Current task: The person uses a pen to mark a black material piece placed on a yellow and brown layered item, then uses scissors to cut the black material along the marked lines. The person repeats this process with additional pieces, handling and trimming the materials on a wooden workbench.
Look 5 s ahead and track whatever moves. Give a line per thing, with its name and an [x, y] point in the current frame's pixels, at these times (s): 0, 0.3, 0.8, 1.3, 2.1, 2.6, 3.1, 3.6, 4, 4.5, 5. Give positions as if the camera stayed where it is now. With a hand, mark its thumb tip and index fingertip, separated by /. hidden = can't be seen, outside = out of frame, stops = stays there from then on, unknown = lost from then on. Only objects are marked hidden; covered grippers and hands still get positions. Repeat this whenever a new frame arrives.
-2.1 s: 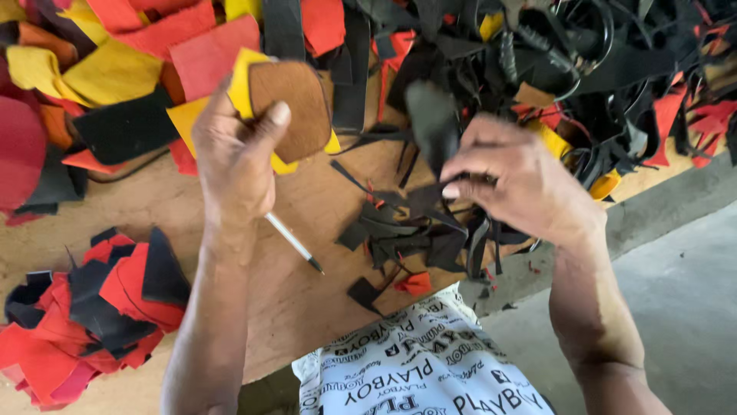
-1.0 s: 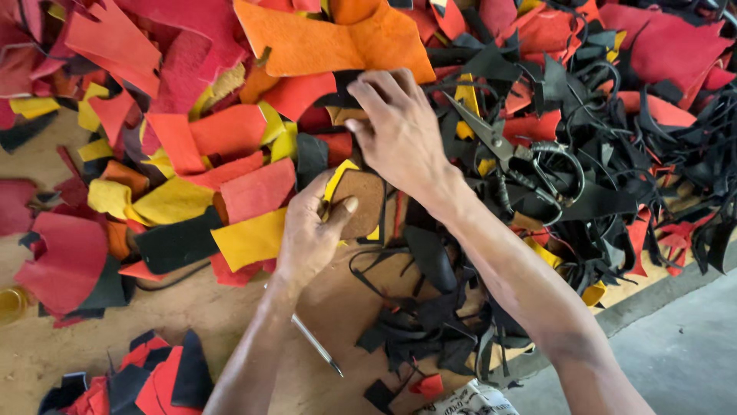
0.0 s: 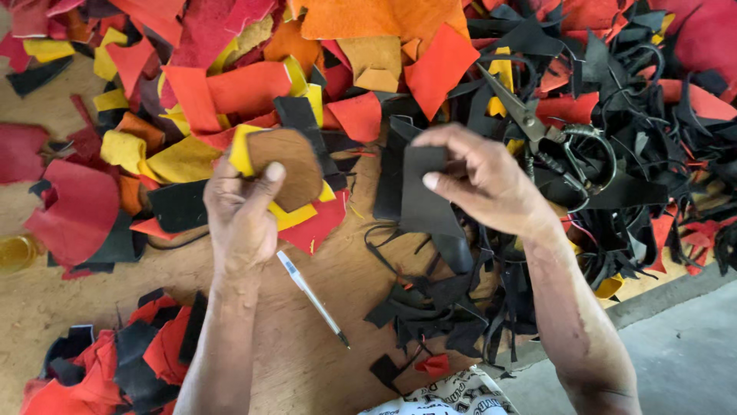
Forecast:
brown and yellow layered leather piece: [282, 168] [262, 188] [259, 194] [303, 208] [345, 213] [415, 203] [486, 194] [522, 198] [562, 213] [554, 167] [547, 158]
wide rectangular black leather piece: [426, 194] [387, 195] [377, 174] [373, 172] [411, 166] [459, 222] [489, 234] stops
large metal scissors: [541, 136] [541, 136] [541, 136] [541, 136] [541, 136] [541, 136] [558, 136] [542, 148] [415, 140] [347, 150] [347, 150]
left hand: [282, 171]/[267, 137] [259, 187]/[242, 157] [256, 193]/[241, 164] [301, 209]/[294, 179] [342, 213]/[336, 181] [413, 201]/[416, 168] [486, 194]/[491, 161] [524, 195]/[528, 164] [559, 212]/[561, 173] [554, 166]/[559, 132] [550, 153]/[556, 120]
right hand: [429, 178]/[420, 142] [388, 185]/[380, 153] [388, 157]/[387, 139] [378, 175]/[384, 150] [417, 189]/[427, 152] [472, 208]/[478, 180] [626, 174]/[645, 141] [610, 202]/[656, 145] [550, 204]/[579, 162] [601, 155]/[636, 105] [604, 187]/[612, 181]

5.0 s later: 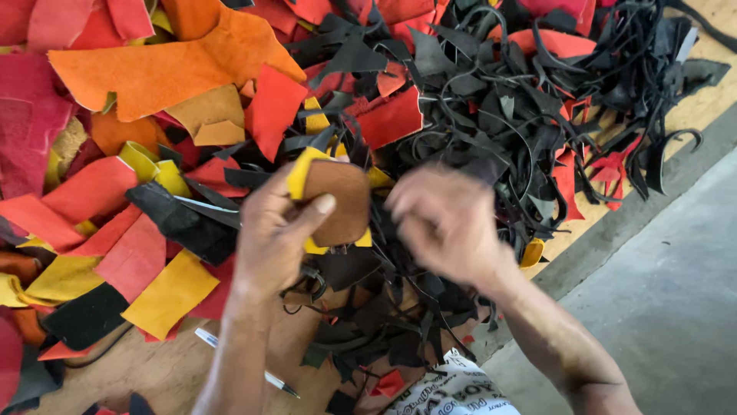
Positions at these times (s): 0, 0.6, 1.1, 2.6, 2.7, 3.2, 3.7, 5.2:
brown and yellow layered leather piece: [334, 203] [358, 202] [258, 320] [219, 381] [214, 384] [196, 384] [171, 386] outside
bunch of black leather offcuts: [461, 121] [435, 113] [281, 277] [207, 354] [217, 338] [221, 337] [249, 347] hidden
left hand: [333, 199]/[332, 161] [360, 198]/[355, 155] [253, 323]/[246, 276] [217, 380]/[208, 353] [211, 387]/[202, 360] [194, 387]/[176, 356] [167, 389]/[144, 366] outside/[126, 410]
right hand: [408, 210]/[403, 207] [426, 115]/[422, 66] [336, 242]/[321, 164] [251, 340]/[218, 315] [259, 343]/[228, 323] [270, 338]/[249, 320] [291, 376]/[273, 355] [229, 377]/[217, 359]

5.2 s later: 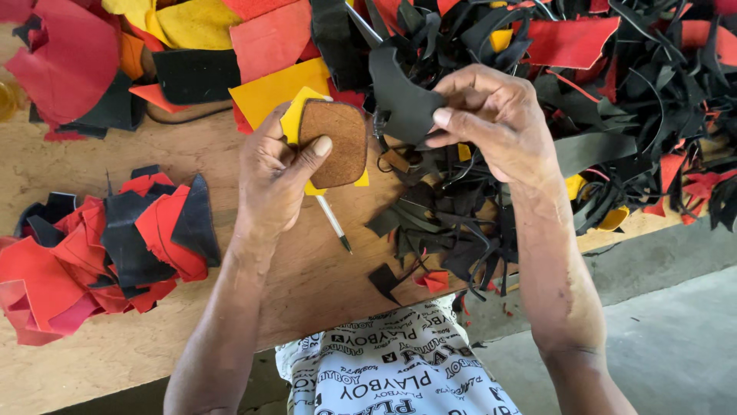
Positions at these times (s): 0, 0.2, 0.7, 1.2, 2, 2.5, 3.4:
brown and yellow layered leather piece: [332, 143] [326, 146] [322, 149] [319, 149] [314, 143] [312, 145] [311, 157]
curved black leather piece: [403, 98] [387, 103] [385, 102] [367, 109] [381, 117] [367, 119] [340, 137]
left hand: [329, 143]/[320, 104] [323, 146]/[315, 107] [315, 150]/[307, 108] [313, 150]/[308, 110] [304, 146]/[297, 105] [304, 147]/[297, 105] [309, 160]/[307, 120]
right hand: [442, 114]/[435, 95] [415, 127]/[401, 85] [406, 122]/[405, 91] [387, 131]/[376, 96] [393, 143]/[383, 110] [386, 136]/[373, 98] [362, 154]/[339, 120]

